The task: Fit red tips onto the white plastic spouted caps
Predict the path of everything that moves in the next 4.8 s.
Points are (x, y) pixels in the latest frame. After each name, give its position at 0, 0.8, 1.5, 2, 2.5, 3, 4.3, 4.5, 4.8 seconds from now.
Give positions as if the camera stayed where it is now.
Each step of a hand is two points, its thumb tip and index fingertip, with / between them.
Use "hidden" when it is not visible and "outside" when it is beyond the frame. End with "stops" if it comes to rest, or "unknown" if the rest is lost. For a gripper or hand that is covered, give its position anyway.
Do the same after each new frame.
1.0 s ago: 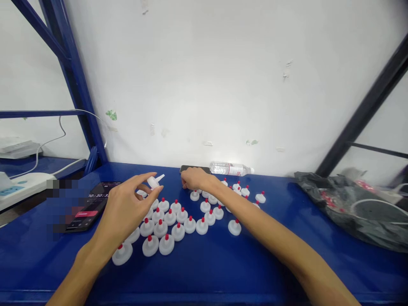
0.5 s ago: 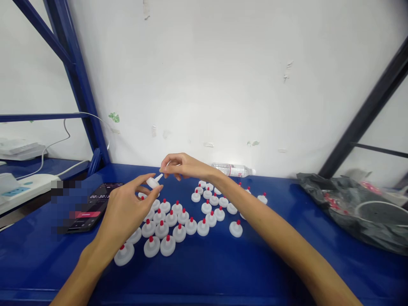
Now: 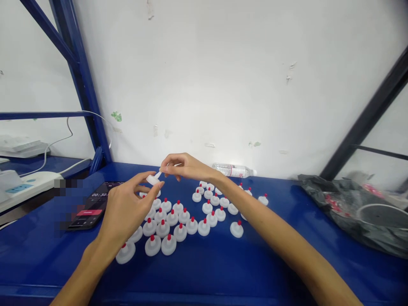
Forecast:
white plastic spouted cap: (153, 179) (154, 184) (112, 247) (112, 247) (113, 247) hidden hidden hidden hidden
small red tip: (162, 168) (137, 201) (110, 238) (110, 238) (113, 238) hidden hidden hidden hidden
bunch of white caps with red tips: (167, 223) (167, 223) (167, 223) (167, 223) (162, 220) (183, 216) (196, 211) (196, 211) (196, 207)
left hand: (162, 182)/(156, 175) (162, 187)/(158, 174) (128, 170)/(138, 172) (116, 169)/(131, 173) (127, 183)/(136, 185) (161, 177)/(167, 178) (157, 171)/(160, 169) (159, 166)/(163, 166) (168, 167)/(175, 166)
right hand: (160, 174)/(163, 173) (157, 174)/(173, 181) (178, 192)/(194, 189) (182, 166)/(202, 174) (181, 166)/(201, 171) (187, 161)/(206, 166) (241, 173)/(232, 173) (235, 172)/(227, 175) (240, 172)/(229, 171)

